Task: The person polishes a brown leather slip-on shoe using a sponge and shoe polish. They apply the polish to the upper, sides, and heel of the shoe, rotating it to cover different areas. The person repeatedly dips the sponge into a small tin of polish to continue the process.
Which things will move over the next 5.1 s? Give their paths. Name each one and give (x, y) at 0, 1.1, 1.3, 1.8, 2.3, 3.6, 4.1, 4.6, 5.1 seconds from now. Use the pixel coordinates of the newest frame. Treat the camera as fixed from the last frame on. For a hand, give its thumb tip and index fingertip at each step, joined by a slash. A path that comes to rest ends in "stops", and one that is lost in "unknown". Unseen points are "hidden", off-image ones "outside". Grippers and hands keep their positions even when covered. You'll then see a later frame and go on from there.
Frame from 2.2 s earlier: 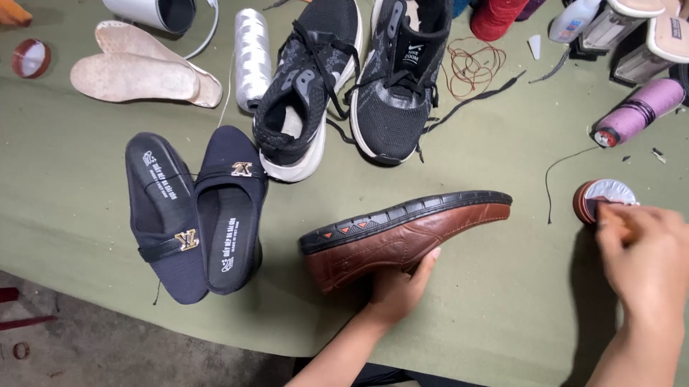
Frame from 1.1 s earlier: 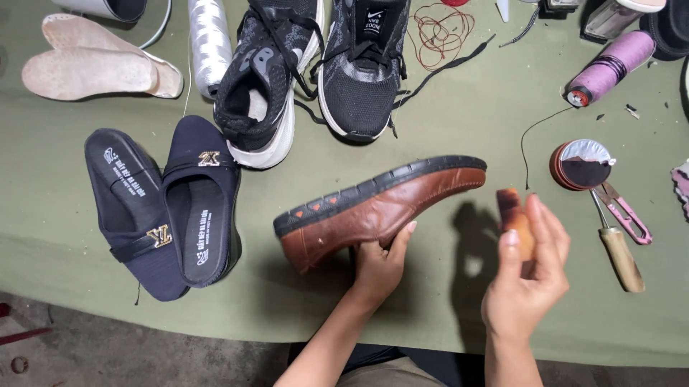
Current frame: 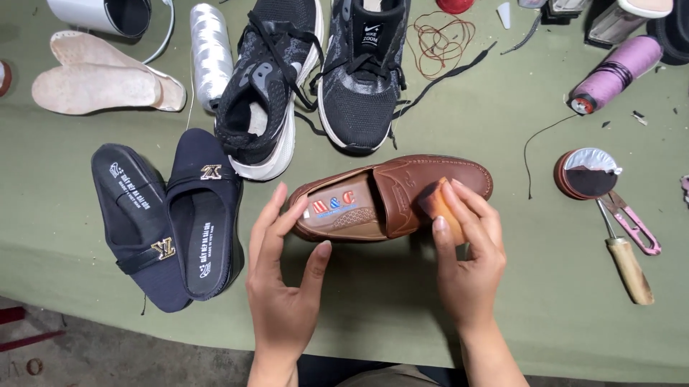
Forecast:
orange polish-stained sponge: (441, 209) (427, 201) (407, 194) (406, 190) (409, 196) (406, 192) (421, 209) (433, 201) (447, 221)
left hand: (322, 243)/(305, 201) (361, 187)/(383, 164) (354, 188)/(382, 166) (348, 191)/(391, 171) (348, 190)/(390, 173) (328, 179)/(393, 173) stops
right hand: (444, 220)/(445, 191) (426, 217)/(425, 201) (406, 214)/(398, 208) (405, 211)/(397, 200) (417, 210)/(409, 212) (409, 206)/(401, 202) (420, 225)/(413, 222) (431, 219)/(426, 203) (448, 229)/(442, 213)

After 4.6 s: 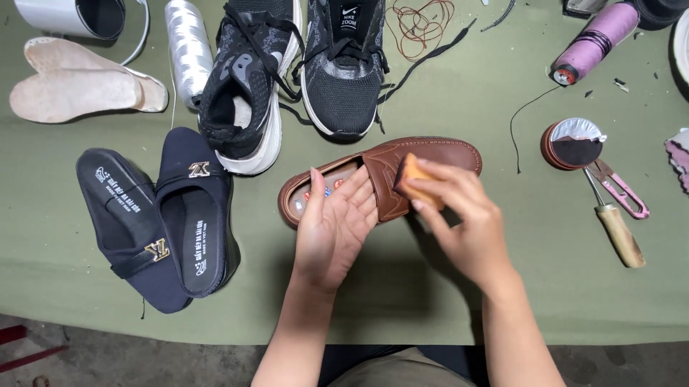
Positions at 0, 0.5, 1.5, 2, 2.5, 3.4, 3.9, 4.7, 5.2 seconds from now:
orange polish-stained sponge: (418, 182) (433, 200) (413, 176) (398, 154) (384, 144) (410, 207) (415, 209) (423, 200) (495, 200)
left hand: (312, 169)/(377, 160) (313, 169)/(377, 158) (315, 168)/(379, 154) (314, 168)/(378, 154) (315, 168)/(377, 156) (314, 167)/(381, 156) (310, 166)/(378, 156) (299, 229)/(258, 188) (332, 230)/(288, 166)
right hand: (417, 200)/(411, 184) (434, 208)/(427, 192) (407, 187)/(401, 185) (399, 164)/(395, 166) (385, 150)/(381, 150) (407, 226)/(396, 216) (417, 221)/(410, 211) (426, 216)/(421, 205) (494, 211)/(505, 189)

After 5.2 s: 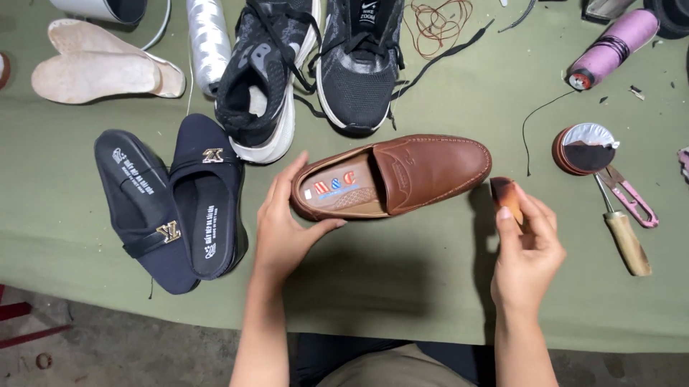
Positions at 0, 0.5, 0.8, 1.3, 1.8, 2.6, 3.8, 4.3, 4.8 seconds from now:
brown leather slip-on shoe: (391, 177) (430, 173) (434, 164) (428, 165) (400, 161) (397, 194) (414, 184) (407, 186) (406, 184)
orange polish-stained sponge: (507, 201) (543, 204) (519, 200) (513, 193) (465, 208) (492, 233) (508, 222) (438, 204) (431, 198)
left hand: (344, 221)/(305, 155) (388, 227)/(351, 194) (399, 220)/(351, 178) (364, 205)/(331, 178) (315, 196)/(310, 162) (362, 257)/(333, 221) (431, 202)/(442, 191) (421, 219)/(430, 210) (415, 218)/(425, 207)
right hand: (505, 211)/(518, 191) (540, 224)/(563, 203) (517, 217)/(536, 195) (520, 198)/(530, 171) (482, 217)/(474, 181) (507, 249)/(499, 206) (502, 235)/(517, 205) (429, 209)/(430, 196) (432, 206)/(415, 197)

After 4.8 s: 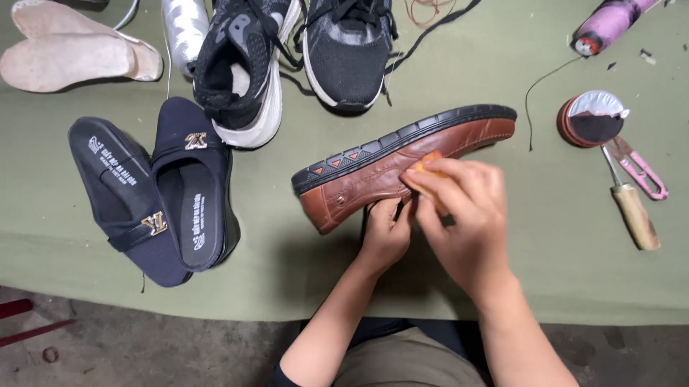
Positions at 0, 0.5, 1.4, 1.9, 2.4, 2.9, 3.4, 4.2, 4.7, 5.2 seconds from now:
orange polish-stained sponge: (426, 175) (443, 168) (438, 173) (431, 167) (429, 164) (420, 167) (413, 170) (480, 152) (416, 157) (423, 167)
left hand: (411, 198)/(421, 186) (417, 198)/(422, 184) (415, 200)/(424, 179) (418, 199)/(425, 180) (417, 200)/(426, 183) (418, 199)/(430, 190) (416, 201)/(429, 197) (420, 192)/(431, 191) (413, 203)/(422, 189) (417, 198)/(425, 185)
right hand: (427, 184)/(410, 175) (454, 189)/(433, 176) (428, 185)/(420, 170) (424, 171)/(423, 166) (424, 174)/(421, 166) (417, 181)/(417, 172) (411, 182)/(412, 176) (469, 147)/(474, 141) (412, 172)/(407, 166) (415, 178)/(412, 170)

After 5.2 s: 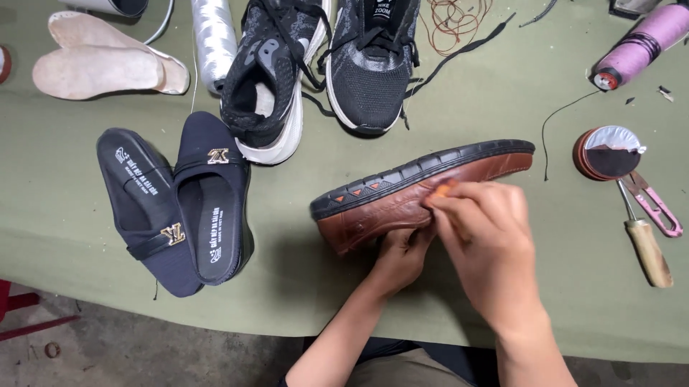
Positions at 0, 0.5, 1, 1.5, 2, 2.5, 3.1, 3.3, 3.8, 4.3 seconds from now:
brown leather slip-on shoe: (419, 191) (419, 189) (421, 185) (419, 187) (416, 190) (428, 177) (420, 191) (420, 191) (446, 201) (475, 200)
orange polish-stained sponge: (442, 198) (442, 198) (419, 200) (423, 191) (515, 255) (591, 256) (678, 256) (568, 248) (579, 270) (508, 246)
left hand: (432, 224)/(440, 210) (431, 224)/(439, 207) (429, 223)/(434, 236) (426, 223)/(434, 232) (439, 225)/(439, 213) (430, 180)/(444, 153) (300, 239)/(293, 194) (342, 237)/(335, 200) (367, 231)/(355, 231) (390, 225)/(382, 237)
right hand: (434, 208)/(432, 200) (441, 205)/(436, 198) (421, 206)/(416, 206) (418, 201)/(416, 202) (508, 258)/(509, 253) outside outside (596, 262)/(593, 223) (603, 281)/(607, 246) (493, 253)/(514, 240)

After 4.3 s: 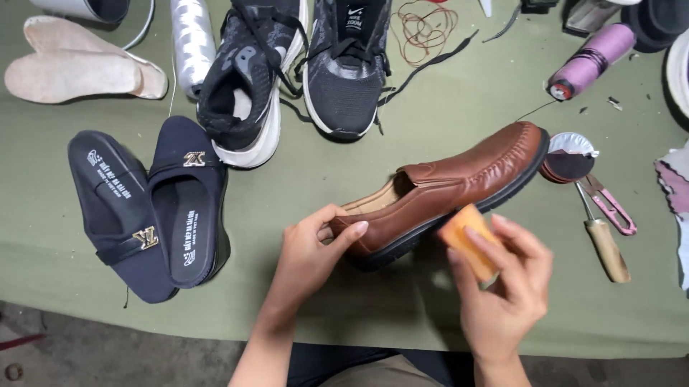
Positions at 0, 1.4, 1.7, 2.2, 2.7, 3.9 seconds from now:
brown leather slip-on shoe: (439, 198) (443, 183) (447, 191) (448, 189) (421, 164) (387, 175)
orange polish-stained sponge: (470, 241) (441, 189) (514, 212) (412, 225) (471, 244) (495, 232)
left hand: (361, 224)/(354, 236) (396, 277)/(362, 225) (398, 280)/(367, 230) (397, 281)/(366, 231) (363, 238)/(361, 234) (396, 202)/(390, 223)
right hand: (458, 248)/(476, 234) (437, 204)/(432, 195) (510, 207)/(528, 197) (410, 241)/(397, 251) (485, 254)/(493, 237) (508, 244)/(515, 225)

